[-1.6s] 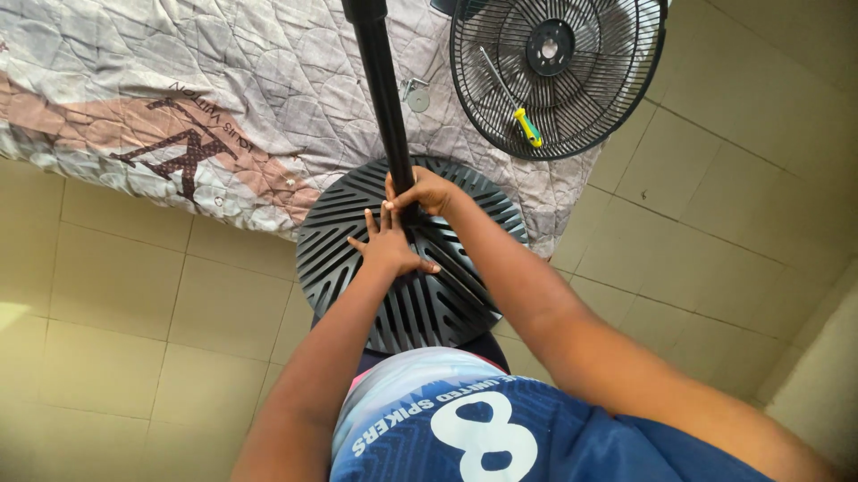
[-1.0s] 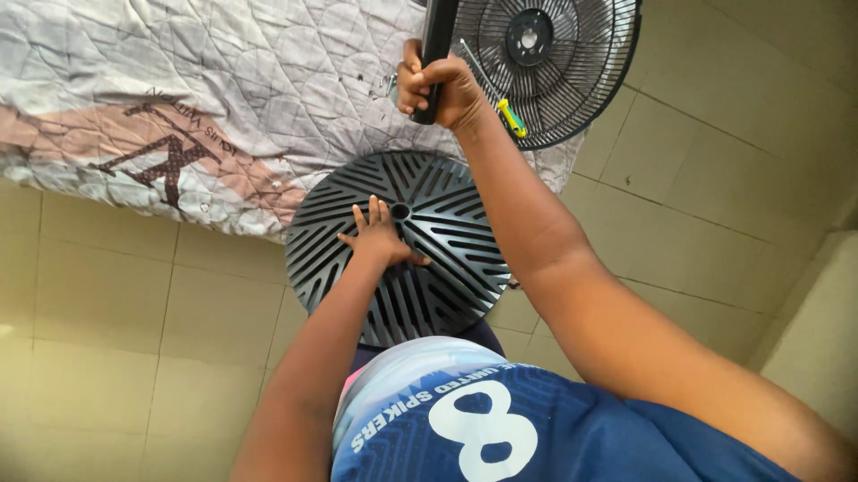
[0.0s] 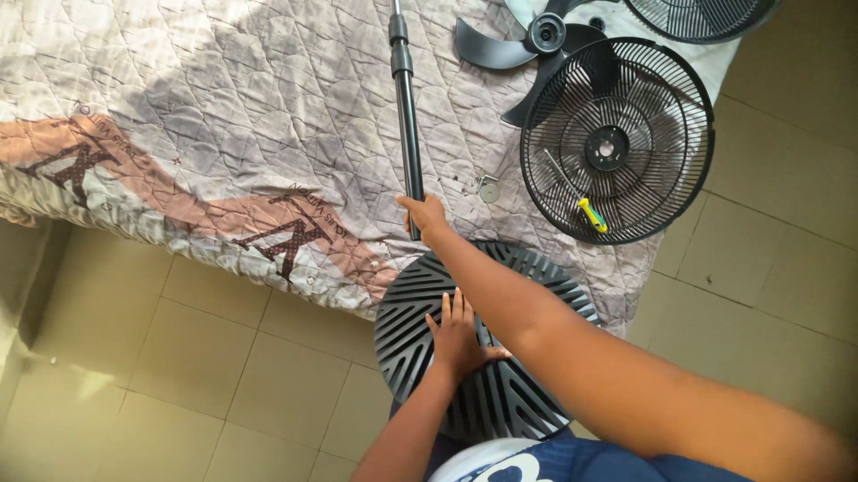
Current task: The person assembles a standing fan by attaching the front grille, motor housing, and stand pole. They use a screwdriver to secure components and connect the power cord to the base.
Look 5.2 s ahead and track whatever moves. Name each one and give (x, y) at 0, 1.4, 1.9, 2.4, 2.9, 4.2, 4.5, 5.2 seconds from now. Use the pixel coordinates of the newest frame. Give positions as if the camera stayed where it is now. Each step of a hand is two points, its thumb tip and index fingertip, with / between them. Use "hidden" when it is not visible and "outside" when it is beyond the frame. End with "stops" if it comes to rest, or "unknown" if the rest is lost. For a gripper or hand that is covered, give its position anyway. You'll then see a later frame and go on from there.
round black slotted fan base: (483, 337) (496, 315) (466, 259) (481, 280) stops
black telescopic fan stand pole: (408, 118) (453, 124) stops
left hand: (508, 360)/(468, 293) (405, 314)/(379, 297) (387, 270)/(359, 254) (373, 257)/(355, 243) (224, 422)/(262, 322) outside/(575, 394) outside/(613, 394) (606, 348)/(620, 264)
right hand: (397, 197)/(406, 203) (564, 269)/(576, 263) (531, 254)/(546, 241) (556, 248)/(573, 239) (725, 312)/(669, 251) outside outside outside

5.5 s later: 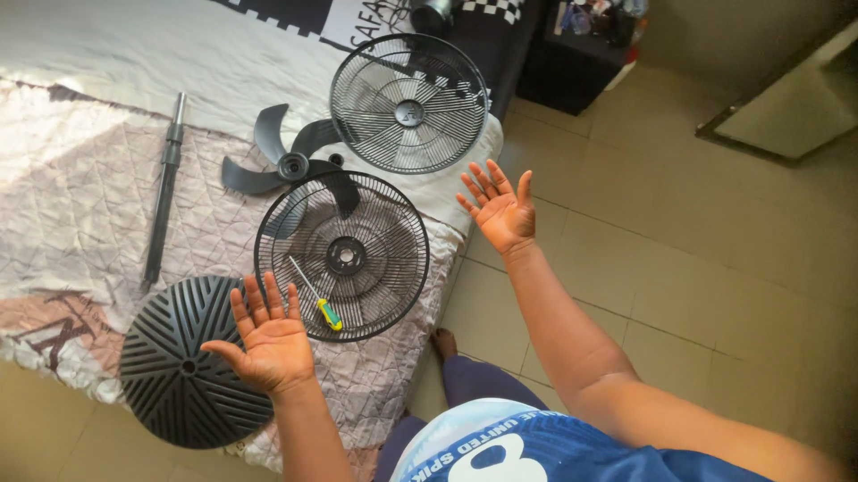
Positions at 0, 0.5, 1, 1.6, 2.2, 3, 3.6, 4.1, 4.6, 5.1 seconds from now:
round black slotted fan base: (201, 361) (201, 361) (201, 361) (201, 361) (201, 361) (297, 338) (272, 360) (251, 370) (260, 390) (222, 361)
black telescopic fan stand pole: (165, 191) (165, 191) (165, 191) (165, 191) (165, 191) (165, 191) (165, 191) (165, 191) (165, 191) (144, 174)
left hand: (204, 349)/(237, 292) (160, 416)/(187, 347) (152, 441)/(148, 393) (124, 470)/(122, 432) (96, 401)/(137, 378) (220, 366)/(209, 382) (181, 375)/(167, 387) (159, 384)/(139, 397) (150, 385)/(136, 399) (191, 325)/(194, 328)
right hand: (533, 172)/(489, 162) (443, 177)/(405, 177) (465, 182)/(430, 166) (446, 229)/(416, 225) (376, 258)/(355, 266) (368, 317)/(388, 319) (353, 324)/(379, 324) (323, 324)/(354, 323) (250, 269)/(262, 269) (233, 278)/(259, 268)

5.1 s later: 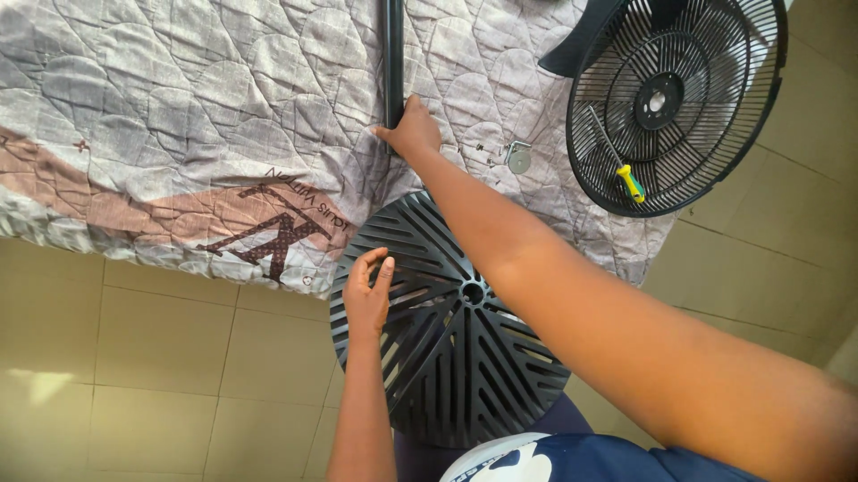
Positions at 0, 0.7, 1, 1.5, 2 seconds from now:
round black slotted fan base: (453, 316) (454, 308) (450, 296) (454, 298) (464, 314)
black telescopic fan stand pole: (393, 37) (564, 267) (668, 399) (726, 449) outside
left hand: (390, 260)/(383, 252) (428, 287)/(410, 267) (433, 292)/(416, 271) (432, 293)/(405, 263) (540, 219)/(510, 184)
right hand: (375, 133)/(409, 115) (488, 273)/(476, 239) (474, 259)/(477, 218) (462, 267)/(476, 218) (462, 273)/(480, 228)

